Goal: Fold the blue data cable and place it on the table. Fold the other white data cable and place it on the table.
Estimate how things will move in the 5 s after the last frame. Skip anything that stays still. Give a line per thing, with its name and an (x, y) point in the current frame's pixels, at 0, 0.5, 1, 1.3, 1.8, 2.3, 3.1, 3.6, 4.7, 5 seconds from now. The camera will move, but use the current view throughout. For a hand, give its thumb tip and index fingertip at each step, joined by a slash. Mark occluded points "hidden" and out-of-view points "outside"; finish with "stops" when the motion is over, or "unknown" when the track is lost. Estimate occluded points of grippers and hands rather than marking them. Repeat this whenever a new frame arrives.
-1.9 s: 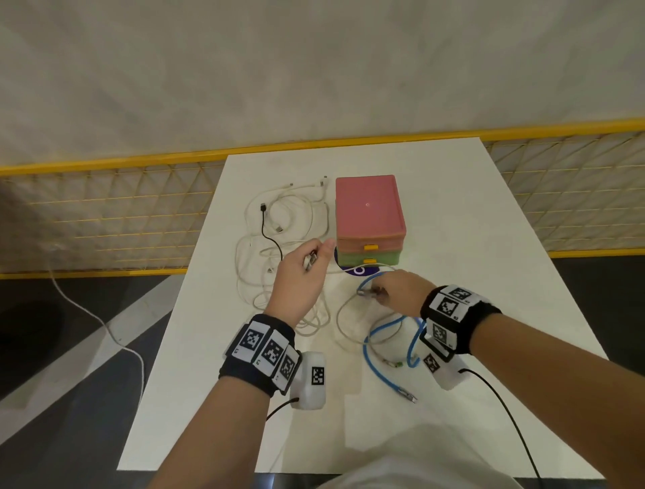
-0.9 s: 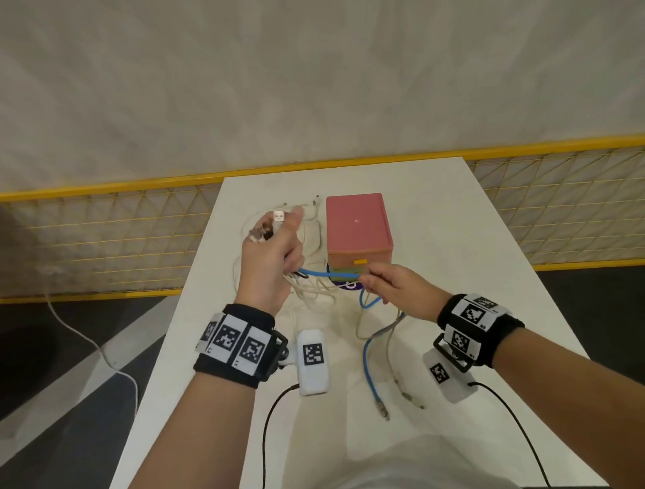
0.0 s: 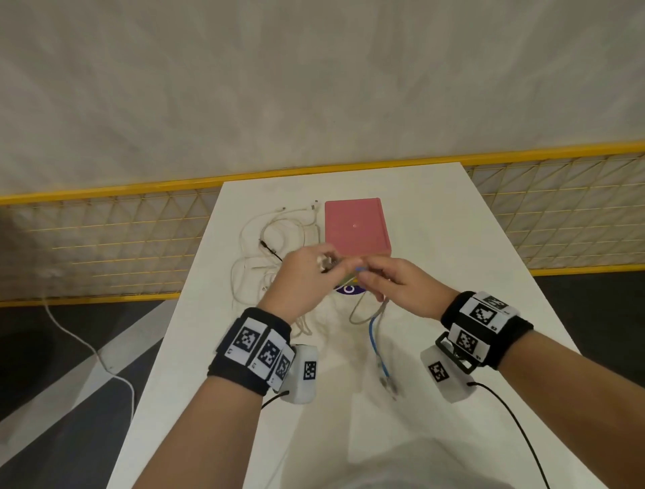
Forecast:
blue data cable: (373, 325) (352, 264) (416, 258) (333, 251) (324, 241) (334, 253) (272, 226) (275, 250) (271, 249) (309, 280)
white data cable: (363, 320) (370, 358) (376, 333) (391, 344) (387, 308) (385, 318) (392, 317) (390, 294) (368, 239) (355, 287)
left hand: (359, 257)/(344, 271) (332, 224)/(320, 242) (341, 250)/(328, 263) (280, 212)/(272, 210) (293, 214)/(283, 229) (329, 241)/(318, 252) (295, 234)/(268, 201) (338, 266)/(330, 265) (327, 250)/(312, 226) (302, 217)/(303, 212)
right hand: (361, 270)/(359, 280) (345, 280)/(334, 269) (351, 263)/(355, 278) (380, 276)/(379, 290) (380, 274)/(377, 285) (376, 285)/(370, 285) (307, 190)/(284, 169) (394, 305)/(398, 306) (388, 251)/(382, 258) (376, 299)/(375, 312)

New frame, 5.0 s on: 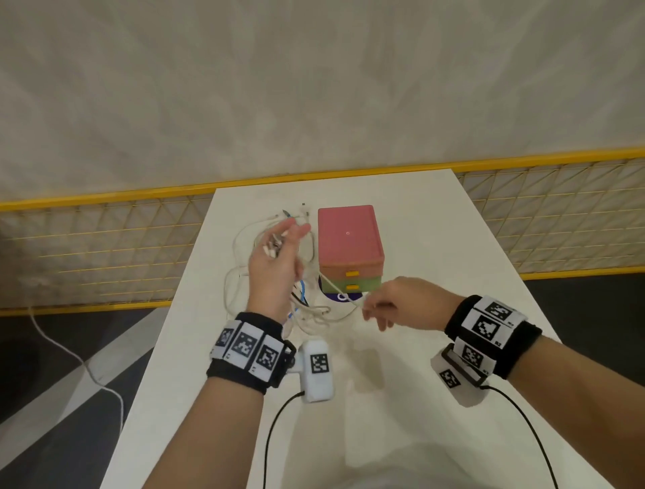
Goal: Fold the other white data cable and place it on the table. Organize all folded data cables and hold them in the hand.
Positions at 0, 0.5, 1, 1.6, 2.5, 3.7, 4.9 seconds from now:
blue data cable: (302, 289) (262, 263) (289, 273) (287, 271) (314, 298) (319, 316) (325, 291)
white data cable: (348, 298) (372, 304) (335, 286) (330, 297) (367, 367) (356, 381) hidden
bundle of data cables: (282, 264) (275, 265) (276, 266) (278, 269) (313, 268) (314, 281) (335, 273)
left hand: (295, 226)/(295, 221) (331, 256)/(339, 253) (264, 232)/(266, 223) (268, 225)/(266, 212) (316, 213)/(330, 232) (347, 234)/(339, 246) (244, 217)/(258, 232)
right hand: (370, 308)/(369, 320) (329, 276)/(326, 284) (374, 304)/(375, 313) (341, 307)/(337, 313) (298, 263)/(318, 281) (308, 289)/(307, 271) (350, 250)/(378, 275)

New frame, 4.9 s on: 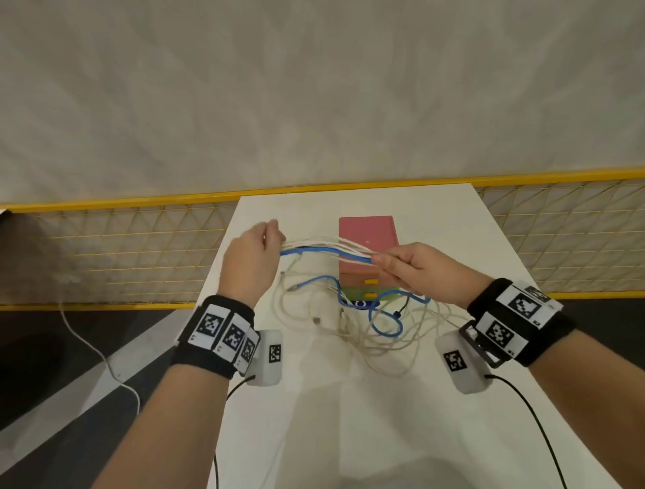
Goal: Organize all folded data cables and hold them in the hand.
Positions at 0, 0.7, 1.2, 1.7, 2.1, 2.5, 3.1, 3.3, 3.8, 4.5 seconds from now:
blue data cable: (348, 294) (358, 303) (382, 306) (378, 278) (337, 291) (315, 255) (385, 258) (344, 263) (348, 300) (364, 228)
bundle of data cables: (358, 277) (363, 283) (373, 307) (355, 273) (347, 286) (333, 265) (350, 251) (327, 254) (338, 245) (323, 234)
left hand: (274, 222)/(285, 236) (302, 218)/(299, 216) (349, 237)/(355, 233) (307, 208)/(284, 255) (327, 212)/(313, 258) (298, 218)/(298, 229) (326, 212)/(291, 253) (293, 185)/(267, 232) (335, 231)/(320, 243) (296, 185)/(288, 201)
right hand: (374, 255)/(400, 280) (374, 261)/(391, 284) (347, 258)/(357, 277) (405, 268)/(394, 275) (331, 256)/(323, 229) (329, 256)/(333, 269) (380, 272)/(378, 263) (420, 269)/(401, 236) (349, 260)/(339, 260) (387, 317)/(374, 285)

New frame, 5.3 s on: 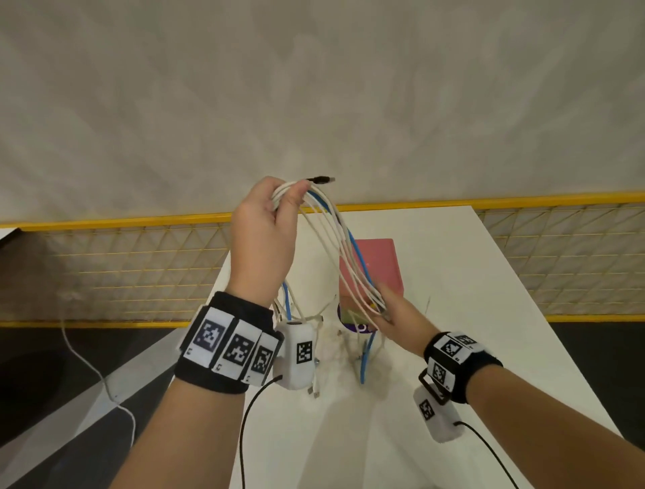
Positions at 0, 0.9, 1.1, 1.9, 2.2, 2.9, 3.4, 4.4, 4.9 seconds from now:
blue data cable: (353, 244) (332, 191) (331, 182) (407, 253) (428, 311) (401, 322) (374, 265) (403, 339) (404, 341)
bundle of data cables: (328, 227) (326, 188) (321, 179) (387, 242) (388, 279) (390, 246) (384, 257) (387, 307) (393, 312)
left hand: (303, 178)/(301, 199) (299, 138)/(300, 161) (290, 122)/(294, 143) (372, 195)/(363, 192) (386, 211)/(370, 200) (354, 269)/(353, 275) (346, 285)/(350, 287) (383, 290)/(374, 284) (403, 249)/(402, 255)
right hand: (365, 309)/(359, 291) (386, 287)/(383, 284) (409, 305)/(409, 308) (411, 239)/(408, 208) (373, 240)/(385, 190) (414, 263)/(423, 206) (421, 243)/(408, 235) (379, 291)/(371, 273) (361, 281)/(357, 278)

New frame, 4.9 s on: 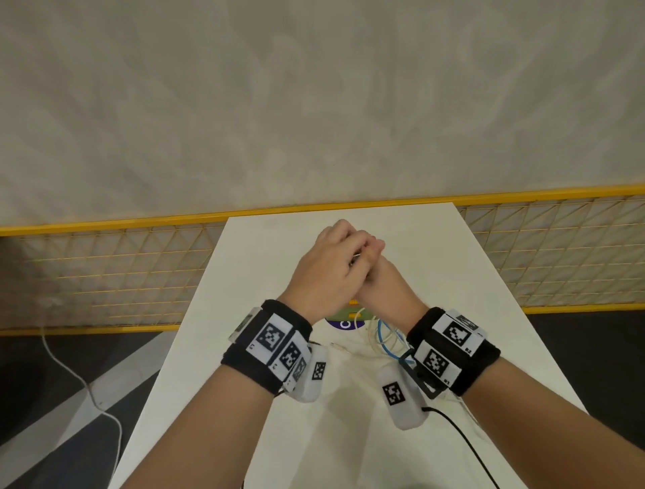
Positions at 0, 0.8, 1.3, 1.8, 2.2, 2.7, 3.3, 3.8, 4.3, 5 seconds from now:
blue data cable: (381, 335) (382, 336) (383, 338) (384, 337) (384, 339) (382, 324) (348, 227) (296, 230) (361, 298) (384, 325)
bundle of data cables: (371, 308) (383, 300) (380, 304) (383, 322) (377, 306) (390, 299) (356, 261) (329, 261) (346, 288) (355, 285)
left hand: (377, 245)/(378, 251) (357, 245)/(365, 238) (365, 231)/(375, 224) (394, 256)/(383, 255) (342, 244)/(346, 252) (387, 299)/(370, 288) (389, 246)/(373, 257) (313, 211)/(336, 222) (350, 247)/(337, 260) (366, 270)/(348, 287)
right hand: (340, 278)/(335, 275) (349, 261)/(354, 268) (342, 271)/(344, 274) (345, 285)/(354, 230) (358, 294)/(368, 302) (373, 289)/(376, 294) (362, 272)/(357, 278) (362, 295)/(373, 314) (373, 282)/(376, 285) (390, 287)/(390, 298)

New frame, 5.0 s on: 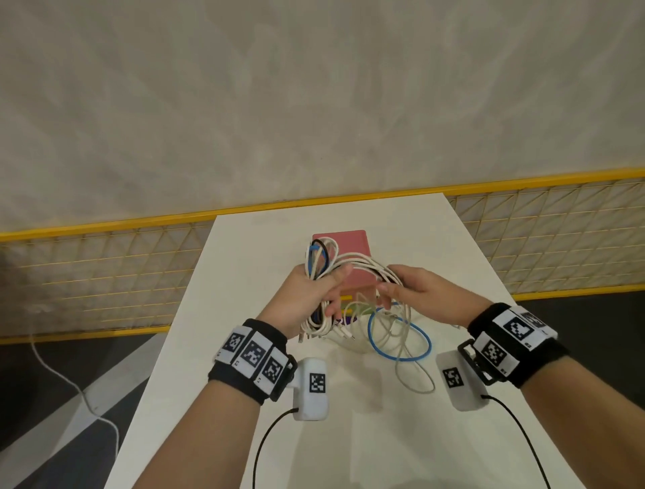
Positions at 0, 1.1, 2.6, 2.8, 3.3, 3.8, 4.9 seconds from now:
blue data cable: (373, 323) (317, 255) (319, 263) (306, 258) (301, 258) (273, 253) (319, 284)
bundle of data cables: (343, 282) (307, 259) (316, 275) (304, 273) (310, 267) (278, 253) (327, 292)
left hand: (353, 267)/(336, 285) (298, 212)/(298, 230) (327, 270)/(321, 282) (322, 256)/(310, 276) (336, 249)/(329, 261) (294, 226)/(288, 232) (349, 308)/(336, 299)
right hand: (379, 283)/(378, 295) (354, 313)/(351, 293) (344, 276)/(347, 276) (348, 271)/(349, 276) (322, 285)/(317, 273) (320, 335)/(336, 255) (334, 299)/(325, 255)

